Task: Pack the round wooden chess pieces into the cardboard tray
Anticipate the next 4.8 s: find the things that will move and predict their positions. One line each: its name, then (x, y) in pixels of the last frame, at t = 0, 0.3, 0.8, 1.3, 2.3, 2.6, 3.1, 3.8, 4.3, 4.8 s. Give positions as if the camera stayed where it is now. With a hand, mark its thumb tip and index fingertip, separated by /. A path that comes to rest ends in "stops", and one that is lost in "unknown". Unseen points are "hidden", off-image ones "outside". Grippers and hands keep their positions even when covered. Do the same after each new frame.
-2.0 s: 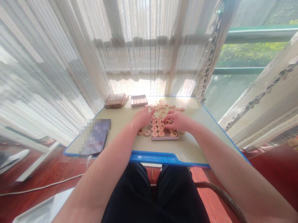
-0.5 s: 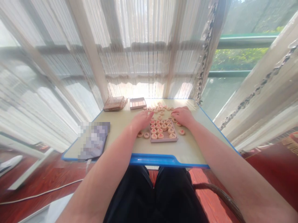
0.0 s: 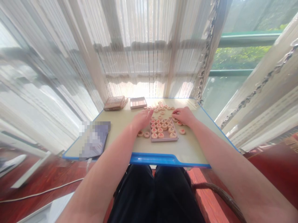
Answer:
round wooden chess piece: (174, 115) (170, 115) (164, 133) (166, 134) stops
left hand: (152, 110)/(152, 112) (152, 110)/(153, 113) (154, 111)/(152, 116) (153, 111)/(152, 113) (154, 112)/(152, 112) (154, 113)/(151, 112) (155, 114)/(151, 112) (151, 117)/(147, 114) (140, 127)/(143, 126) (143, 120)/(141, 120)
right hand: (173, 115)/(173, 115) (169, 118)/(167, 114) (167, 138)/(163, 136) (167, 137)/(166, 136) (165, 139)/(165, 136) (165, 139)/(165, 136) (170, 132)/(166, 136) (171, 125)/(167, 128) (171, 122)/(168, 125) (168, 124)/(166, 126)

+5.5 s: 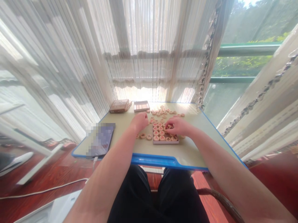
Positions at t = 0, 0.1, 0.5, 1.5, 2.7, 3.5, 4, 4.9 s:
round wooden chess piece: hidden hidden (149, 121) (163, 122) (164, 121) (164, 122) (163, 121) (168, 134)
left hand: (144, 120)/(147, 121) (146, 121)/(147, 120) (151, 122)/(148, 123) (165, 125)/(164, 122) (165, 121)/(165, 119) (164, 122)/(164, 123) (164, 122)/(164, 123) (159, 116)/(158, 118)
right hand: (167, 130)/(167, 130) (166, 130)/(166, 129) (167, 124)/(165, 119) (164, 125)/(162, 123) (164, 124)/(164, 122) (164, 125)/(164, 121) (165, 124)/(162, 120) (170, 138)/(169, 138)

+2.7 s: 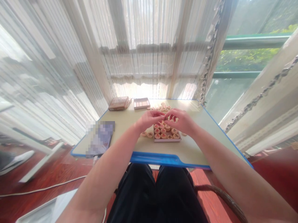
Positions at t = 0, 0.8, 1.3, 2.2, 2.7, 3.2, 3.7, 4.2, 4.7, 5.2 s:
round wooden chess piece: (165, 118) (165, 119) (165, 118) (169, 132) (169, 132) (169, 132) (169, 131) (169, 132) hidden hidden
left hand: (166, 118)/(166, 116) (165, 119)/(165, 120) (165, 119)/(165, 120) (160, 113)/(159, 115) (161, 113)/(160, 115) (161, 113)/(160, 114) (160, 112)/(159, 113) (161, 112)/(159, 115) (153, 107)/(152, 110) (147, 105)/(148, 109)
right hand: (166, 121)/(166, 119) (165, 122)/(165, 118) (166, 121)/(163, 117) (171, 135)/(171, 135) (172, 133)/(170, 135) (171, 132)/(170, 134) (170, 131)/(170, 133) (173, 131)/(171, 133) (163, 127)/(161, 128) (150, 135)/(152, 134)

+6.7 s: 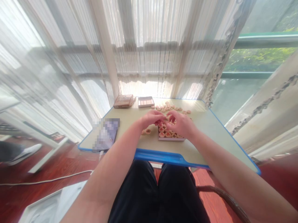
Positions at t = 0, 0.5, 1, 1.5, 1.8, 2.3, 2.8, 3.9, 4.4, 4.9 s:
round wooden chess piece: (166, 120) (165, 118) (166, 118) (167, 117) (168, 115) (167, 116) (168, 116) (169, 117) (173, 127) (174, 128)
left hand: (166, 118)/(166, 121) (165, 117)/(164, 119) (166, 118)/(164, 121) (166, 117)/(167, 115) (166, 118)/(167, 112) (167, 118)/(167, 115) (167, 117)/(167, 115) (167, 120)/(167, 117) (168, 117)/(168, 116) (165, 110)/(163, 113)
right hand: (166, 122)/(167, 116) (170, 118)/(170, 116) (168, 120)/(168, 116) (169, 120)/(170, 117) (169, 119)/(170, 116) (169, 119)/(170, 116) (169, 118)/(170, 116) (170, 120)/(170, 118) (174, 131)/(174, 128) (177, 132)/(174, 130)

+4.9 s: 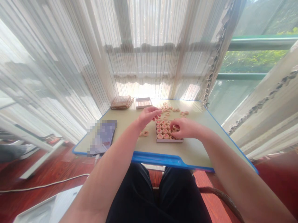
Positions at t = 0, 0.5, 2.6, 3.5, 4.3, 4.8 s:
left hand: (162, 111)/(161, 114) (162, 111)/(160, 114) (155, 116)/(156, 120) (151, 121)/(155, 118) (153, 122)/(154, 124) (153, 120)/(156, 121)
right hand: (174, 133)/(172, 131) (174, 133)/(171, 132) (171, 122)/(169, 115) (181, 113)/(179, 114) (179, 123)/(175, 121) (177, 121)/(173, 120)

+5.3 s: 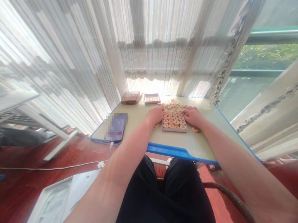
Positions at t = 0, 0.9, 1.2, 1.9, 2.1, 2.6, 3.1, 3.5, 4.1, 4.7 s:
round wooden chess piece: hidden (157, 123) (158, 121) (171, 114) (173, 113) (175, 111) (175, 110) (176, 111) (178, 119) (178, 125)
left hand: (161, 111)/(163, 112) (157, 124)/(156, 120) (158, 124)/(158, 121) (171, 116)/(171, 112) (172, 117)/(174, 112) (173, 112)/(176, 109) (174, 112)/(175, 109) (175, 112)/(175, 110) (163, 108)/(165, 108) (164, 110)/(166, 111)
right hand: (183, 115)/(181, 114) (183, 114)/(181, 114) (183, 114)/(181, 114) (178, 113)/(176, 114) (176, 113)/(175, 116) (176, 113)/(176, 116) (176, 115)/(176, 115) (177, 115)/(175, 111) (177, 122)/(178, 119) (177, 127)/(178, 125)

